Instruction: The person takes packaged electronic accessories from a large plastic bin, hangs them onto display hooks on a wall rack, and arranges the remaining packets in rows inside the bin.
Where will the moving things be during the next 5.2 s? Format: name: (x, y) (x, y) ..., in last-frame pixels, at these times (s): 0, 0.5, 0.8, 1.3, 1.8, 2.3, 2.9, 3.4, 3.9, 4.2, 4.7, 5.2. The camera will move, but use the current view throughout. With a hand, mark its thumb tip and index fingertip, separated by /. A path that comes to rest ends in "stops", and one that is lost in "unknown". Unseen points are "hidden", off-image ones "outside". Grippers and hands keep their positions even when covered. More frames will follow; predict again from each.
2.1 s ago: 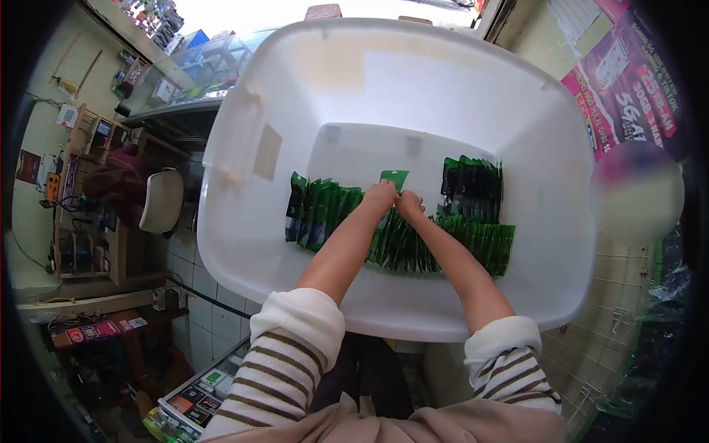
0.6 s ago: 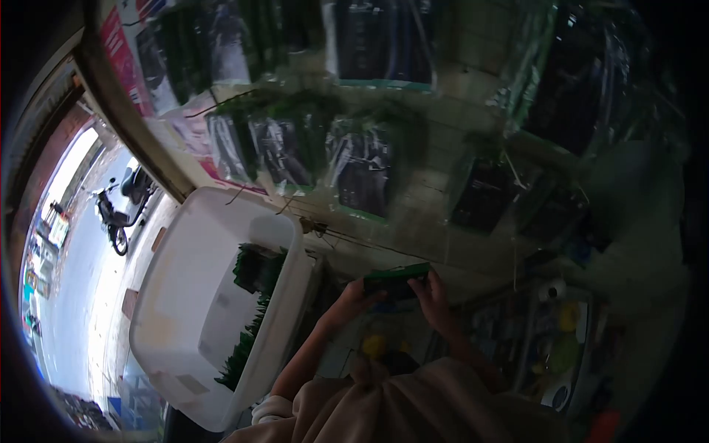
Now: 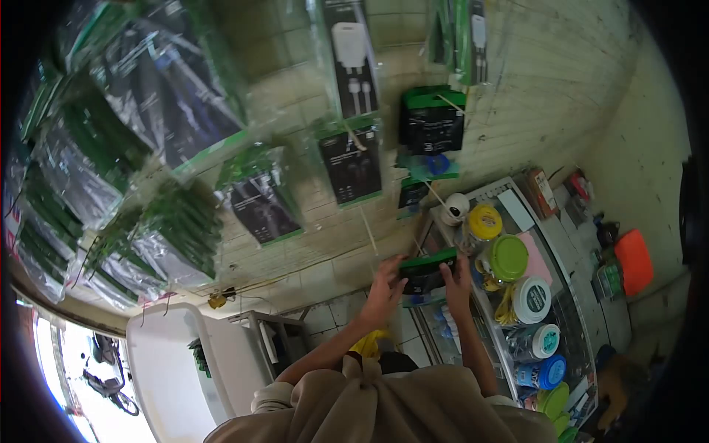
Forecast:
green and black cable packet: (427, 275) (453, 250) (452, 238) (437, 223) (413, 198) stops
green and black cable packet: hidden hidden hidden hidden hidden hidden hidden hidden (244, 419) (202, 424) (167, 376) (231, 313)
left hand: (404, 276)/(405, 259) (435, 251)/(447, 235) (440, 243)/(449, 225) (434, 235)/(435, 210) (417, 216)/(409, 187) (326, 383)/(324, 378) (245, 438)/(242, 434) (238, 420)/(232, 420) (236, 420)/(231, 419) (195, 425)/(194, 428) (152, 375)/(153, 376) (217, 308)/(216, 305)
right hand: (437, 265)/(441, 253) (468, 240)/(472, 226) (466, 230)/(470, 215) (448, 218)/(453, 200) (419, 204)/(428, 180) (408, 344)/(404, 341) (208, 404)/(206, 410) (234, 413)/(233, 410) (231, 416)/(230, 413) (189, 415)/(188, 411) (165, 369)/(147, 350) (242, 337)/(224, 293)

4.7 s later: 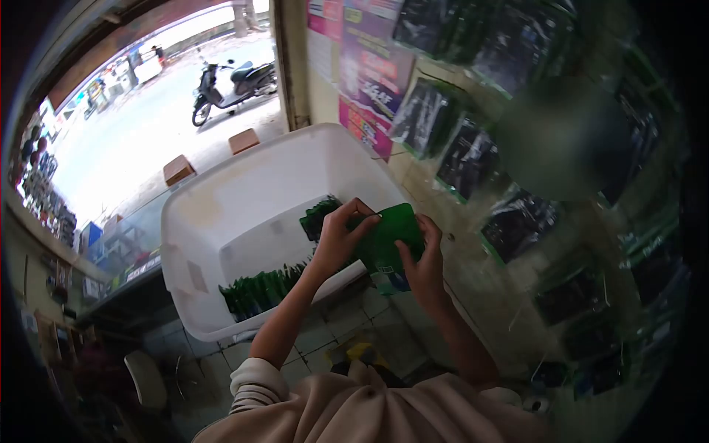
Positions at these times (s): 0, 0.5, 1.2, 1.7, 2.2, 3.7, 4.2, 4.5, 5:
green and black cable packet: (390, 246) (490, 309) (525, 416) (525, 415) (546, 379) hidden hidden hidden hidden
left hand: (376, 221)/(371, 219) (509, 301)/(507, 296) (546, 399)/(549, 391) (531, 413)/(545, 410) (534, 395)/(557, 385) (277, 332)/(278, 323) (268, 270)/(264, 263) (273, 277)/(271, 270) (263, 248)/(261, 242)
right hand: (399, 242)/(417, 215) (479, 327)/(523, 303) (532, 422)/(539, 422) (533, 419)/(545, 426) (542, 392)/(562, 394) (321, 310)/(310, 298) (274, 266)/(273, 264) (276, 274)/(277, 271) (269, 245)/(272, 242)

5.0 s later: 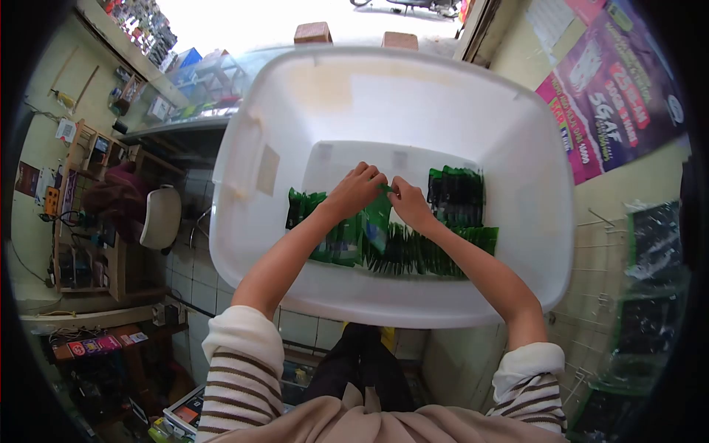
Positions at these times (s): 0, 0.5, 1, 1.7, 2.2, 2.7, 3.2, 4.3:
green and black cable packet: (376, 218) (531, 268) (521, 387) outside outside outside outside outside
left hand: (380, 192)/(382, 183) (570, 267)/(561, 257) (561, 413)/(569, 400) outside outside outside outside (328, 318)/(330, 311)
right hand: (390, 194)/(395, 192) (561, 319)/(633, 289) (512, 431)/(564, 418) outside outside outside outside (384, 405)/(384, 400)

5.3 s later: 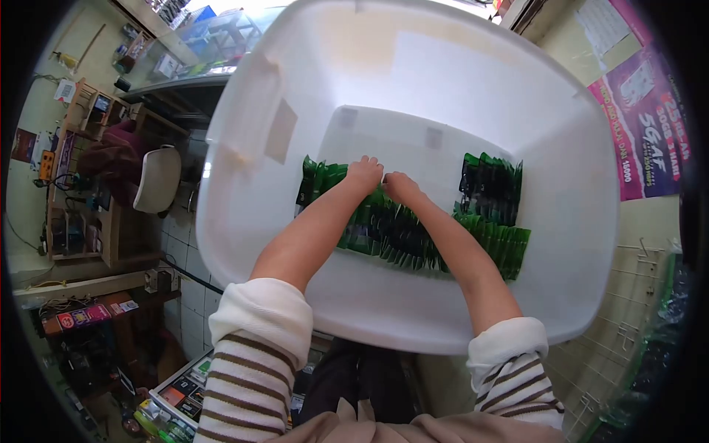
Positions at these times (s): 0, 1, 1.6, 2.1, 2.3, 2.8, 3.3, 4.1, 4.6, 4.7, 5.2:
green and black cable packet: hidden (463, 198) (568, 381) outside outside outside outside outside stops
left hand: (371, 181)/(375, 171) (512, 188)/(493, 165) (609, 421)/(594, 407) outside outside outside outside (406, 395)/(413, 392) (333, 361)/(340, 357) (351, 386)/(362, 389) (366, 173)/(370, 163)
right hand: (384, 185)/(386, 184) (544, 196)/(564, 180) outside/(589, 442) outside outside outside outside (374, 421)/(376, 415) (444, 381)/(447, 372) (482, 389)/(476, 383) (381, 190)/(382, 187)

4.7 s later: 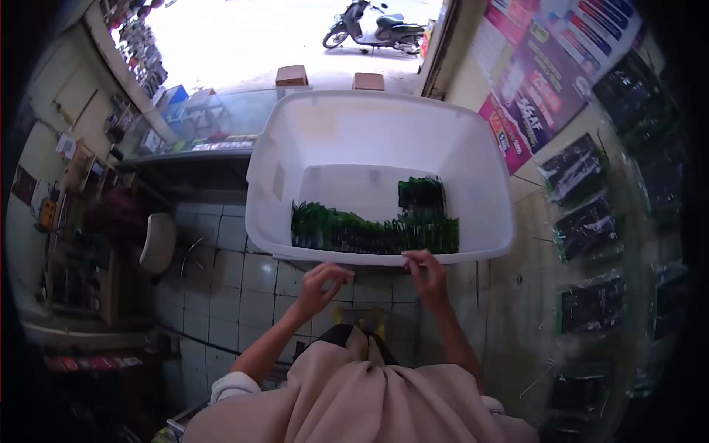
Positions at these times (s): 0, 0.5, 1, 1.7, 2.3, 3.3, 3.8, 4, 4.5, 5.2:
green and black cable packet: hidden hidden hidden (407, 180) (515, 316) outside outside outside outside outside
left hand: (343, 276)/(349, 272) (332, 201)/(333, 196) (331, 209)/(332, 208) (411, 153)/(403, 152) (544, 298)/(540, 289) outside outside outside outside (353, 319)/(357, 311)
right hand: (413, 260)/(407, 255) (343, 210)/(343, 209) (335, 208)/(337, 209) (433, 164)/(441, 148) (532, 336)/(542, 321) outside outside outside outside (398, 395)/(399, 391)

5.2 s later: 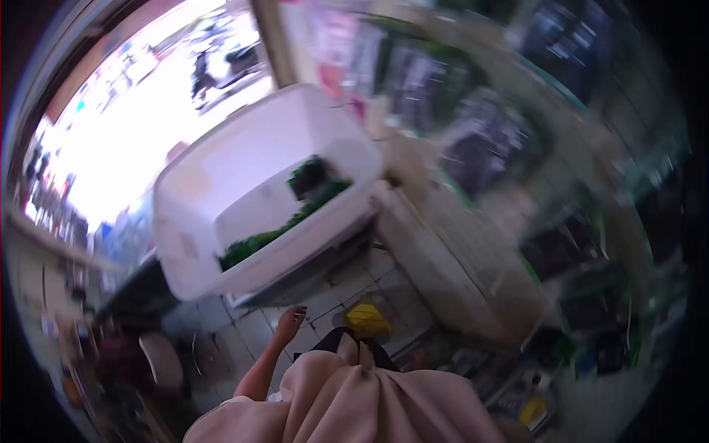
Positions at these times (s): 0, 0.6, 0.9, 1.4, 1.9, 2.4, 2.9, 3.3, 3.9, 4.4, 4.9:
green and black cable packet: hidden hidden hidden (253, 253) (223, 189) (335, 169) (478, 274) (507, 358) (505, 346) (534, 311) (535, 302)
left hand: (303, 316)/(304, 308) (201, 231)/(206, 225) (236, 235)/(234, 230) (244, 241)/(246, 236) (209, 184)/(204, 184) (322, 158)/(321, 159) (462, 255)/(462, 248) (495, 346)/(507, 344) (494, 338)/(511, 330) (522, 311)/(541, 295) (455, 331)/(476, 318)
right hand: (410, 357)/(408, 353) (243, 215)/(238, 216) (248, 225)/(251, 226) (247, 234)/(249, 233) (226, 160)/(227, 157) (337, 197)/(336, 163) (487, 286)/(501, 267) (500, 365)/(515, 367) (505, 349)/(517, 350) (538, 313)/(549, 314) (488, 340)/(504, 342)

